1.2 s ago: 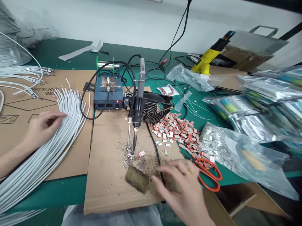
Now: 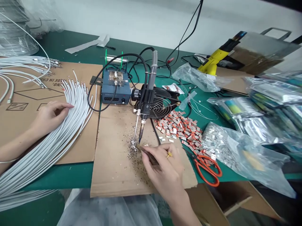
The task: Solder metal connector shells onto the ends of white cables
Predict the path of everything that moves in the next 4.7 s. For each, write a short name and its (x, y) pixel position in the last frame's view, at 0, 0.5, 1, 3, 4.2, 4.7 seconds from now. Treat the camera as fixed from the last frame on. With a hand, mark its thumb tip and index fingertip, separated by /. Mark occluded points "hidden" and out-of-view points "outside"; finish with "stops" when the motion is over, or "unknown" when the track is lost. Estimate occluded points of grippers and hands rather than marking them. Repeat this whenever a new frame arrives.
brown cleaning sponge: (148, 154) (152, 157) (149, 156) hidden (137, 169) (137, 169)

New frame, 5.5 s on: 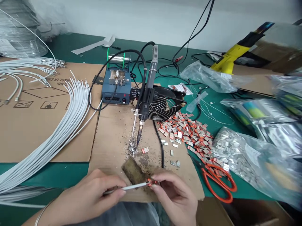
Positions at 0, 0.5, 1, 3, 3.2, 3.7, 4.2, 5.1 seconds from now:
right hand: (152, 181)/(151, 180) (151, 182)/(150, 182) (150, 182)/(149, 183) stops

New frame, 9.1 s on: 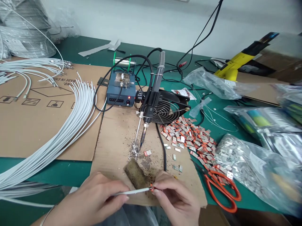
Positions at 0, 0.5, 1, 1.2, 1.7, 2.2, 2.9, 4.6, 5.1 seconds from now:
white cable: (130, 192) (135, 181) (122, 155) (122, 154) (122, 156) (122, 156) (122, 157) hidden hidden
orange and metal USB connector: (153, 188) (145, 179) (143, 153) (142, 151) (142, 152) (143, 152) (143, 153) hidden hidden
orange and metal USB connector: (147, 153) (147, 153) hidden hidden hidden hidden hidden (149, 153) (165, 167)
left hand: (124, 197)/(127, 200) (135, 182)/(137, 186) (134, 154)/(132, 159) (132, 153)/(130, 158) (134, 155)/(131, 162) (134, 154)/(130, 161) (134, 155)/(132, 160) (71, 149)/(68, 146) (48, 132)/(51, 126)
right hand: (154, 186)/(153, 189) (146, 178)/(143, 179) (141, 154)/(142, 152) (140, 152)/(141, 150) (141, 154)/(142, 153) (141, 153)/(143, 152) (142, 154)/(144, 153) (151, 153)/(150, 155) (167, 171)/(163, 169)

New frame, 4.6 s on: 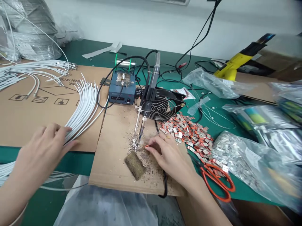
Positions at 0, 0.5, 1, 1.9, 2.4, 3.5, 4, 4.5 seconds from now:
white cable: hidden (57, 114) (132, 147) (131, 196) (122, 181) (112, 207) (127, 187) (124, 195)
orange and metal USB connector: (148, 147) (162, 158) hidden hidden hidden (131, 194) (134, 197) hidden
left hand: (77, 140)/(74, 138) (58, 124)/(59, 120) (128, 156)/(136, 171) (132, 195)/(125, 204) (122, 183)/(118, 193) (128, 187)/(121, 191) (130, 192)/(124, 200) (125, 192)/(124, 209)
right hand: (149, 146)/(149, 148) (164, 161)/(160, 159) unknown

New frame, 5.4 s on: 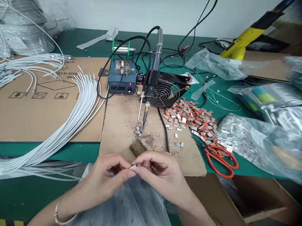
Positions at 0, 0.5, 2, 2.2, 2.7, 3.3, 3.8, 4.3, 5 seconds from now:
white cable: (132, 168) (106, 167) (112, 146) stops
orange and metal USB connector: hidden (155, 143) (147, 127) stops
left hand: (132, 170)/(130, 177) (124, 154)/(124, 158) (140, 130)/(142, 132) stops
right hand: (132, 168)/(131, 169) (154, 145)/(154, 141) (146, 129)/(146, 127) stops

